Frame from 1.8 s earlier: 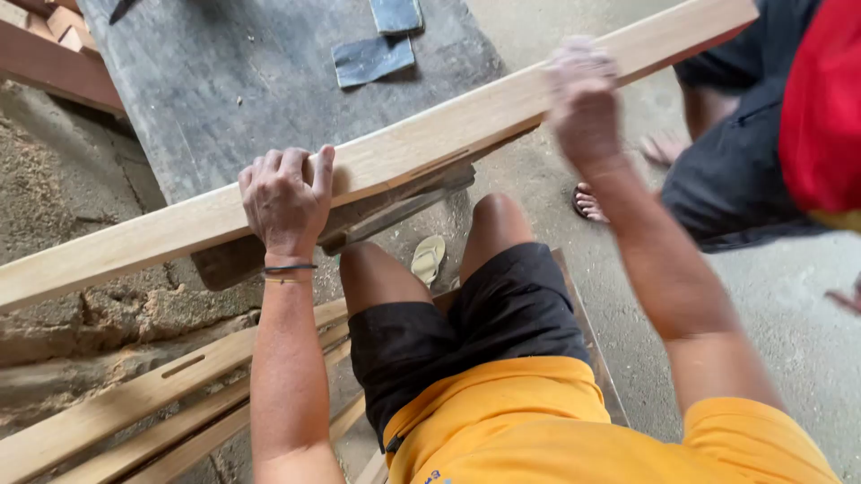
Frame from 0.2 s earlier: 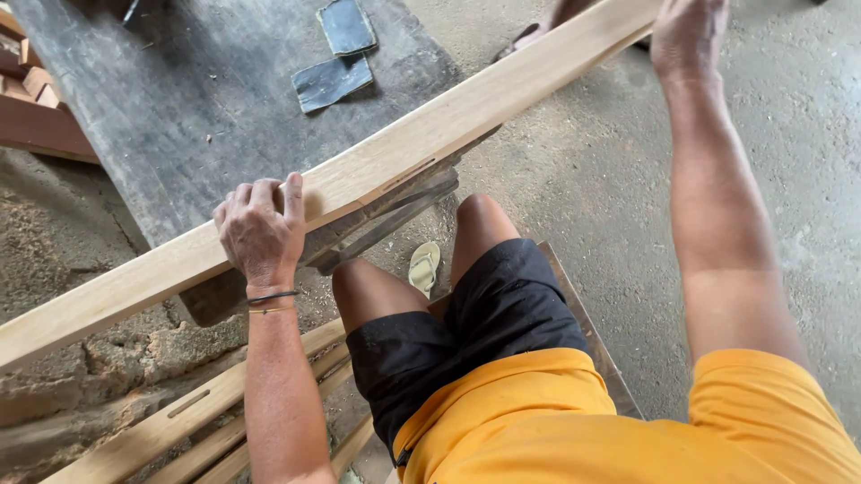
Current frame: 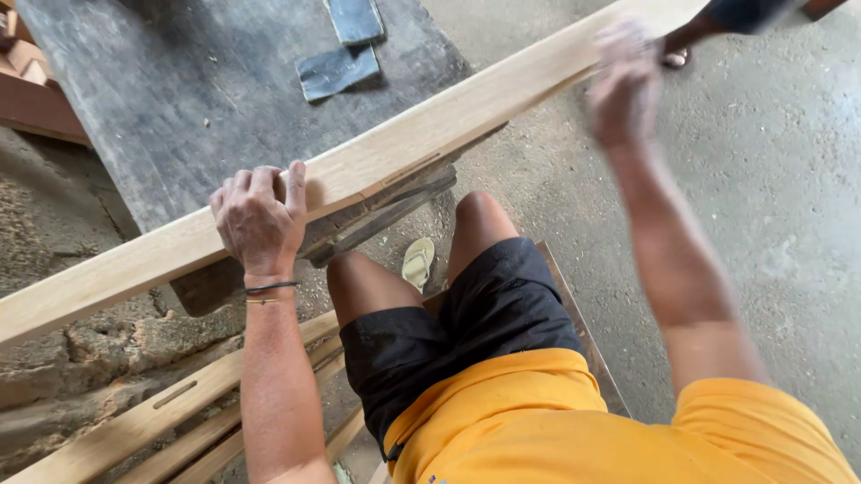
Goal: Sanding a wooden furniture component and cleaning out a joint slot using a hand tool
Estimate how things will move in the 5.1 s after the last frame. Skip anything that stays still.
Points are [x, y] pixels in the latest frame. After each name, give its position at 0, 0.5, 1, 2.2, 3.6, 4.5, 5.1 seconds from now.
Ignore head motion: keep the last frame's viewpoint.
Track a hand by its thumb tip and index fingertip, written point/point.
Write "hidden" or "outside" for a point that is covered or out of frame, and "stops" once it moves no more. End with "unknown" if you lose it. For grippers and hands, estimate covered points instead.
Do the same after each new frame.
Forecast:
small folded pale sandpaper: [622, 40] [627, 33] [529, 69] [397, 122] [265, 186] [372, 164] [370, 175]
left hand: [297, 163]/[284, 182] [293, 165]/[281, 185] [296, 164]/[284, 181] [286, 167]/[274, 186] [152, 215]/[168, 228] stops
right hand: [618, 58]/[613, 28] [619, 46]/[603, 41] [530, 78]/[525, 56] [400, 134]/[395, 149] [272, 212]/[258, 201] [381, 190]/[353, 182] [373, 193]/[352, 184]

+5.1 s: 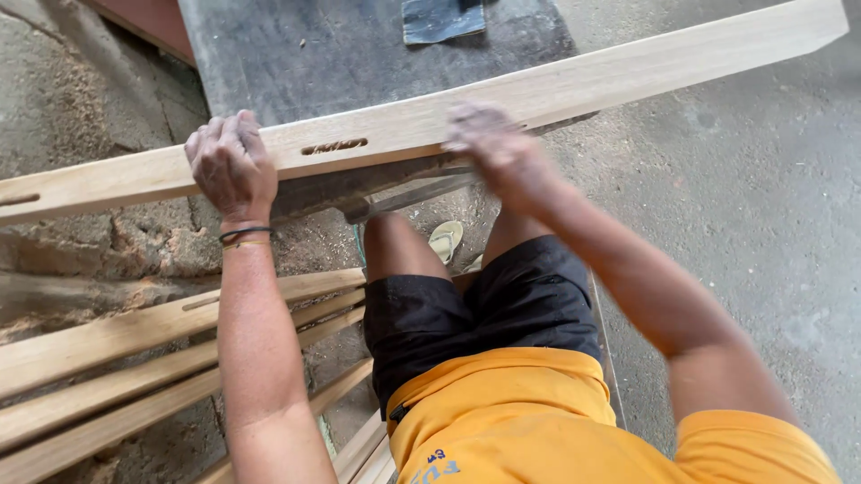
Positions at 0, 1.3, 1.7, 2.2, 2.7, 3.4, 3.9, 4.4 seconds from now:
small folded pale sandpaper: [468, 126] [478, 88] [576, 56] [661, 30] [677, 46] [736, 24] [784, 6] [736, 2]
left hand: [244, 114]/[248, 130] [337, 97]/[328, 124] [338, 98]/[331, 122] [341, 97]/[330, 123] [357, 100]/[338, 121] [530, 123]/[495, 68] [534, 116]/[500, 63] [534, 113]/[498, 61]
right hand: [465, 145]/[448, 131] [479, 110]/[465, 96] [565, 68]/[550, 57] [644, 39]/[633, 33] [664, 57]/[648, 43] outside outside/[751, 12] [722, 17]/[716, 13]

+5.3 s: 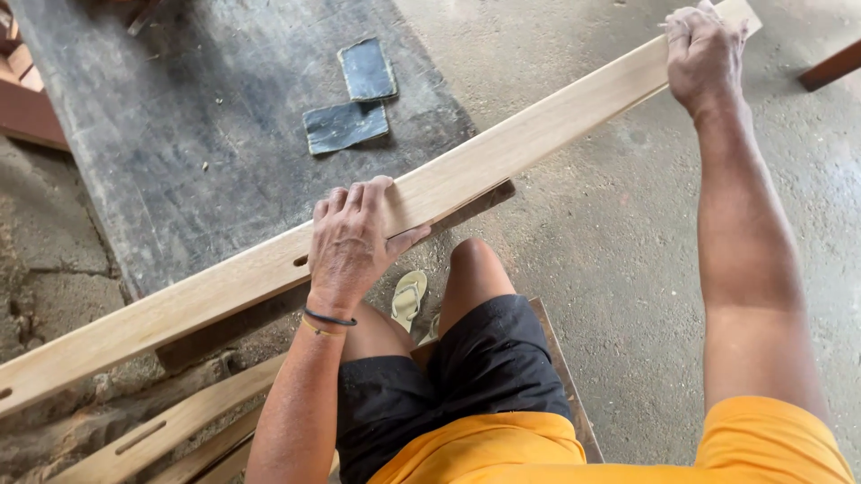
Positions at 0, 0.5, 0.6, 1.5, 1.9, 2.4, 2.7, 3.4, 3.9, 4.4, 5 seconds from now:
small folded pale sandpaper: [689, 27] [426, 167] [524, 122] [384, 192] [514, 134] [605, 75] [632, 68] [694, 50] [552, 133] [292, 255] [237, 277]
left hand: [431, 230]/[384, 190] [428, 232]/[353, 155] [430, 233]/[350, 159] [419, 225]/[331, 159] [434, 235]/[330, 163] [427, 235]/[383, 181] [431, 231]/[382, 188] [427, 238]/[379, 191] [374, 266]/[322, 221] [312, 292]/[249, 262] [274, 299]/[187, 268]
right hand: [673, 22]/[657, 32] [420, 184]/[414, 175] [503, 136]/[498, 131] [383, 209]/[372, 195] [497, 145]/[491, 146] [602, 73]/[585, 80] outside/[726, 10] [683, 43]/[666, 48] [549, 144]/[528, 141] [299, 271]/[288, 248] [251, 281]/[253, 288]

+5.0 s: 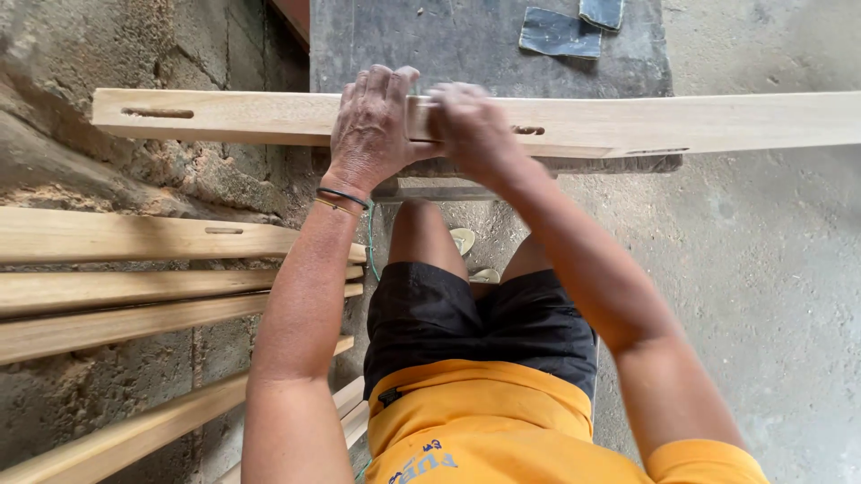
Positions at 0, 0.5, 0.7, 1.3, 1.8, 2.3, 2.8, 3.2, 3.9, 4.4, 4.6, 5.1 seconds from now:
small folded pale sandpaper: [441, 108] [542, 106] [425, 105] [450, 117] [524, 120] [603, 120] [558, 110] [440, 115] [525, 136] [450, 133] [526, 141] [425, 134]
left hand: [452, 147]/[410, 76] [455, 152]/[411, 67] [435, 137]/[408, 58] [456, 149]/[415, 62] [459, 153]/[415, 61] [457, 156]/[411, 59] [454, 156]/[409, 57] [454, 150]/[412, 53] [462, 153]/[414, 57] [435, 157]/[416, 55] [425, 158]/[383, 66] [408, 149]/[382, 61]
right hand: [448, 118]/[449, 124] [523, 117]/[521, 119] [428, 125]/[423, 102] [454, 137]/[447, 116] [514, 140]/[503, 130] [590, 135]/[586, 117] [528, 133]/[529, 111] [449, 139]/[439, 111] [528, 156]/[523, 133] [458, 156]/[448, 132] [523, 161]/[504, 142] [443, 154]/[419, 132]

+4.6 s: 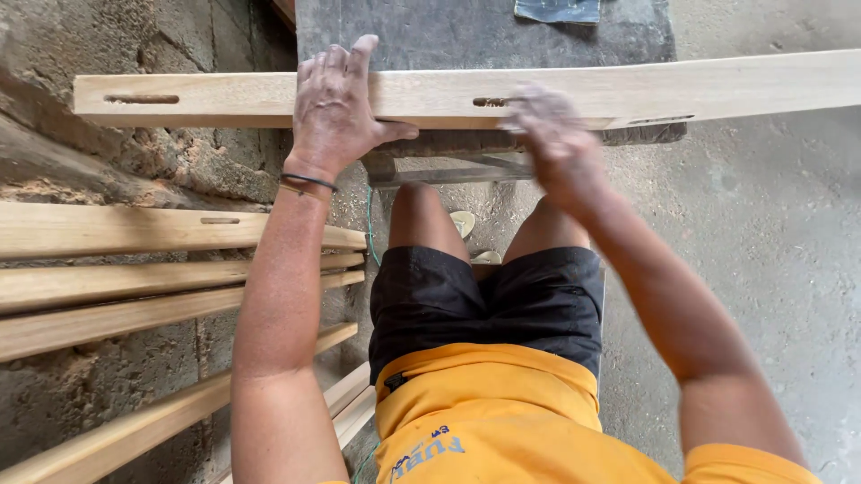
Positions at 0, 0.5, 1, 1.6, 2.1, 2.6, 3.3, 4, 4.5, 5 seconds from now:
small folded pale sandpaper: [527, 110] [422, 108] [495, 86] [484, 89] [826, 74] [684, 79] [480, 86] [413, 95] [337, 112] [357, 109]
left hand: [423, 134]/[375, 38] [405, 126]/[373, 32] [425, 134]/[376, 32] [435, 130]/[384, 33] [440, 128]/[394, 67] [449, 133]/[402, 79] [384, 136]/[330, 76] [229, 140]/[165, 98] [300, 150]/[235, 109] [112, 128]/[152, 110]
right hand: [524, 132]/[504, 113] [442, 129]/[415, 106] [487, 108]/[475, 90] [491, 113]/[473, 89] [819, 85]/[802, 78] unknown

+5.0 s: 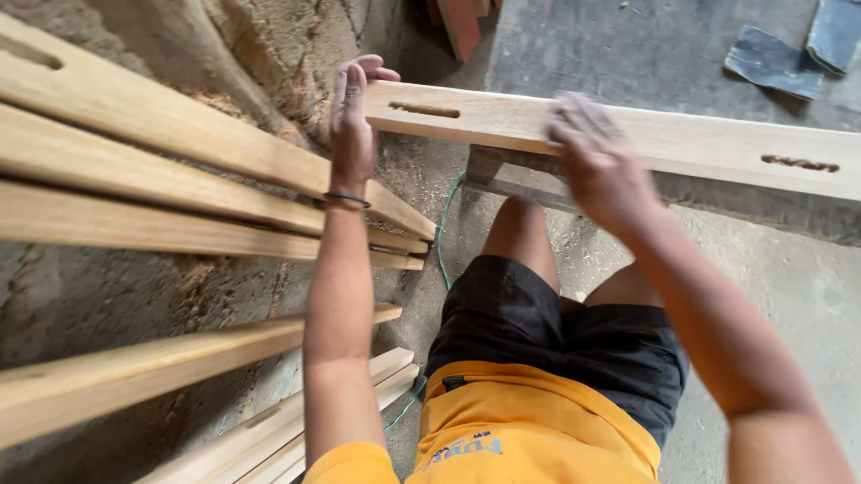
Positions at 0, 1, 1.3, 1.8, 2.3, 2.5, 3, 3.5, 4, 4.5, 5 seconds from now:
small folded pale sandpaper: [568, 118] [363, 94] [585, 117] [595, 116] [469, 105] [626, 149] [540, 140] [509, 103] [778, 128] [795, 131] [438, 84]
left hand: [350, 72]/[379, 64] [328, 91]/[348, 75] [333, 89]/[351, 74] [332, 84]/[348, 73] [336, 82]/[349, 71] [335, 84]/[348, 71] [331, 84]/[347, 68] [335, 86]/[350, 72] [334, 89]/[346, 72] stops
right hand: [564, 146]/[549, 127] [388, 119]/[362, 97] [580, 139]/[561, 118] [593, 139]/[568, 121] [472, 133]/[457, 112] [620, 168]/[598, 147] [551, 159]/[528, 145] [515, 129]/[501, 115] [766, 154]/[746, 143] [790, 149]/[774, 132] [444, 107]/[422, 101]

